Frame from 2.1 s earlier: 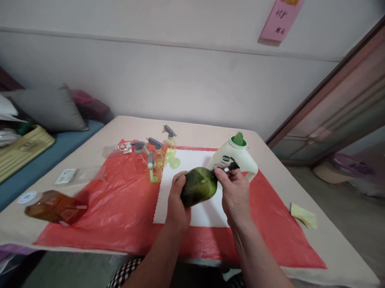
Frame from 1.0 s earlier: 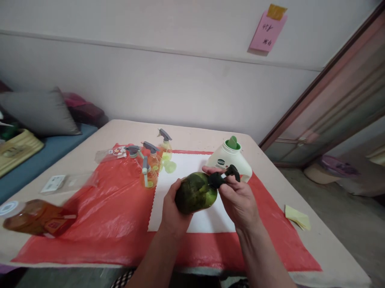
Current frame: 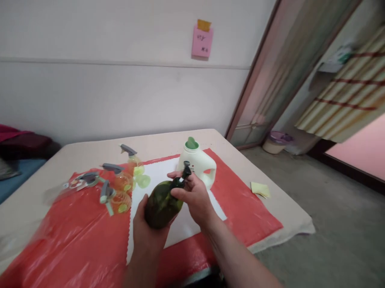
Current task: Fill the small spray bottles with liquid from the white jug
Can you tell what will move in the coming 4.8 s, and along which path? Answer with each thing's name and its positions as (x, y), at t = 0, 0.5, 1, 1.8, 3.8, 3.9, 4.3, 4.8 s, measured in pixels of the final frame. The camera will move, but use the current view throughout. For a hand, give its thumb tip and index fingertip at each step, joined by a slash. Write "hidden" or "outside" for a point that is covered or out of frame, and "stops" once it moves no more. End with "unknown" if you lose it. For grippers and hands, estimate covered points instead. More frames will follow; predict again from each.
dark green pump bottle: (164, 202) (168, 201) (169, 202) (245, 164) (195, 148) stops
ribbed yellow spray bottle: (120, 202) (120, 202) (120, 202) (120, 202) hidden (121, 201) (169, 229) (190, 252)
grey trigger spray head: (106, 193) (106, 193) (106, 193) (106, 193) hidden (116, 187) (168, 195) (190, 191)
left hand: (150, 194)/(155, 188) (150, 194)/(153, 185) (153, 194)/(158, 187) (163, 188)/(170, 185) unknown
right hand: (172, 191)/(174, 175) (174, 181)/(176, 176) (175, 185)/(176, 176) (251, 147)/(251, 152) (167, 190)/(166, 193) (166, 192)/(165, 195) (159, 208)/(158, 194) (190, 198)/(177, 199)

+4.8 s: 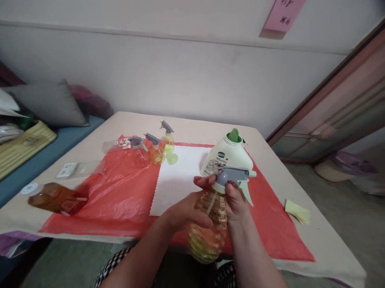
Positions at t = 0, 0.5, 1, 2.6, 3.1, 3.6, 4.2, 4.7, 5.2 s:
white jug with green spout: (229, 157) (229, 157) (229, 157) (226, 158) (238, 166) (240, 172) (244, 174) (250, 180) (257, 183)
ribbed yellow spray bottle: (208, 228) (189, 178) (199, 237) (168, 175) (187, 174) (185, 175) (183, 179) stops
grey trigger spray head: (232, 177) (197, 155) (262, 153) (179, 166) stops
left hand: (214, 228)/(222, 206) (195, 179)/(182, 167) (203, 254)/(206, 221) (169, 161)/(162, 158) (196, 177)/(186, 163) (191, 182)/(187, 166) (215, 185)/(209, 183) (207, 170)/(205, 168) (203, 170)/(205, 169)
right hand: (228, 183)/(210, 180) (195, 172)/(207, 162) (258, 165)/(251, 158) (257, 160)/(239, 150) (266, 163)/(248, 154) (229, 165)/(246, 155) (223, 170)/(242, 168) (222, 179)/(241, 163) (218, 179)/(243, 174)

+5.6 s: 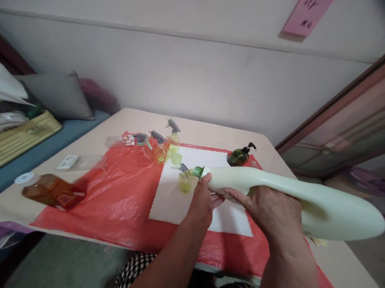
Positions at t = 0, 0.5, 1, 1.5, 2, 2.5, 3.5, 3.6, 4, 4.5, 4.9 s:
right hand: (226, 187)/(255, 179) (226, 188)/(256, 186) (227, 188)/(254, 180) (227, 187)/(254, 165) (227, 186)/(254, 177) (227, 186)/(254, 163) (227, 185)/(254, 170) (227, 184)/(254, 166) (228, 186)/(253, 169) (228, 186)/(255, 158) (228, 187)/(255, 158)

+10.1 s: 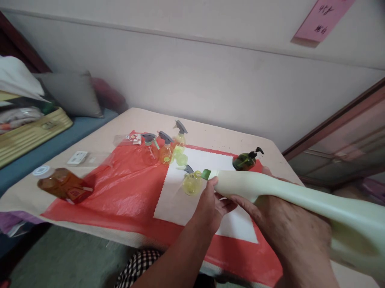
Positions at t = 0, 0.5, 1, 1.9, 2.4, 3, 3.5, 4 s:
white jug with green spout: (293, 206) (294, 207) (269, 196) (241, 162) (242, 163) (236, 159) stops
ribbed yellow spray bottle: (191, 183) (191, 183) (191, 183) (195, 182) (192, 171) (165, 155) (161, 153) (192, 169)
grey trigger spray head: (188, 169) (188, 169) (188, 169) (188, 169) (188, 169) (188, 169) (187, 169) (317, 170)
left hand: (216, 177)/(225, 178) (216, 177)/(226, 180) (230, 180)/(223, 175) (203, 192)/(193, 169) (200, 178)/(190, 165) (175, 162)/(163, 151) (169, 161)/(159, 148) (196, 180)/(190, 158)
right hand: (235, 192)/(265, 165) (236, 192)/(262, 169) (254, 187)/(258, 193) (250, 169)/(249, 165) (247, 168)/(246, 165) (210, 178)/(215, 174) (186, 172)/(191, 171) (289, 163)/(295, 161)

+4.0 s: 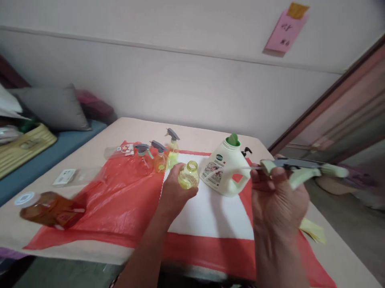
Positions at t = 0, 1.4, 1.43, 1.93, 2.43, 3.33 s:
ribbed yellow spray bottle: (189, 176) (216, 196) (216, 196) (217, 196) (217, 198) (237, 232)
grey trigger spray head: (298, 169) (231, 178) (231, 176) (230, 168) (235, 171) (254, 186)
left hand: (194, 187)/(186, 166) (218, 207)/(214, 182) (217, 205)/(213, 182) (223, 212)/(216, 183) (225, 211)/(216, 182) (248, 244)/(244, 207)
right hand: (274, 164)/(279, 161) (224, 184)/(224, 173) (223, 183)/(224, 173) (232, 184)/(224, 178) (231, 183)/(222, 176) (253, 198)/(236, 171)

